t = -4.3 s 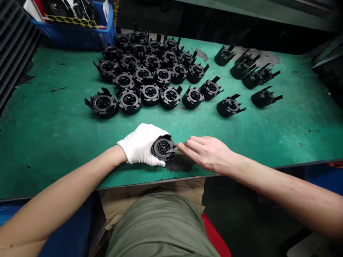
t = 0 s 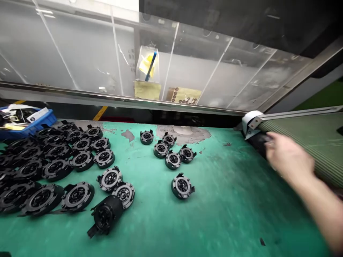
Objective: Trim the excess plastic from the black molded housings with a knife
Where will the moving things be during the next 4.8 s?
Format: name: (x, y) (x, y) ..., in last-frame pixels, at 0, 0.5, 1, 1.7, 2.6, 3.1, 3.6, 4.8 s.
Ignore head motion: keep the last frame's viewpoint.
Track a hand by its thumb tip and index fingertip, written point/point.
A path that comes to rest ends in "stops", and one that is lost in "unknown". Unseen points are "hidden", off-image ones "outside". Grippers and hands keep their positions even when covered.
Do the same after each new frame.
small metal trimming knife: hidden (193, 186) (115, 208) outside outside outside outside outside
black molded housing: (260, 143) (185, 182) (182, 179) stops
black molded housing: (107, 215) (107, 215) (107, 206) (43, 256) stops
right hand: (254, 149)/(249, 145) (187, 185)/(188, 177) (104, 209)/(118, 191) outside/(47, 251) outside outside outside outside

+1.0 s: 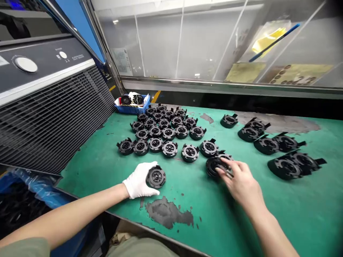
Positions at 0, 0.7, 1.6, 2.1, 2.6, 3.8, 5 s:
black molded housing: (156, 177) (147, 175) (144, 176) (141, 178) (140, 179) (139, 178) (144, 170)
small metal trimming knife: (225, 170) (198, 188) (153, 179) (155, 179) (150, 183) (149, 184) (154, 175)
black molded housing: (216, 167) (191, 183) stops
left hand: (158, 193)/(156, 162) (140, 189)/(157, 166) (140, 186)/(153, 168) (142, 174)/(151, 169) (142, 173)/(152, 171) (139, 174)/(150, 175) (137, 190)/(150, 162)
right hand: (219, 168)/(222, 159) (192, 188)/(197, 178) (155, 186)/(154, 179) (160, 187)/(157, 178) (156, 190)/(152, 182) (155, 194)/(151, 184) (156, 182)/(157, 176)

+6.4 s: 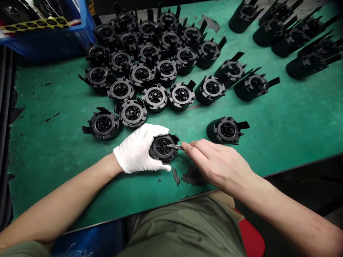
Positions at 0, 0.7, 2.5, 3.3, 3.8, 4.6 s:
small metal trimming knife: (177, 147) (181, 150) hidden (190, 149) (178, 153) (177, 148)
left hand: (170, 173)/(169, 132) (170, 165)/(154, 146) (174, 173)/(176, 130) (169, 176)/(176, 135) (168, 178)/(175, 133) (167, 174)/(176, 134)
right hand: (196, 150)/(185, 145) (192, 158)/(187, 151) unknown

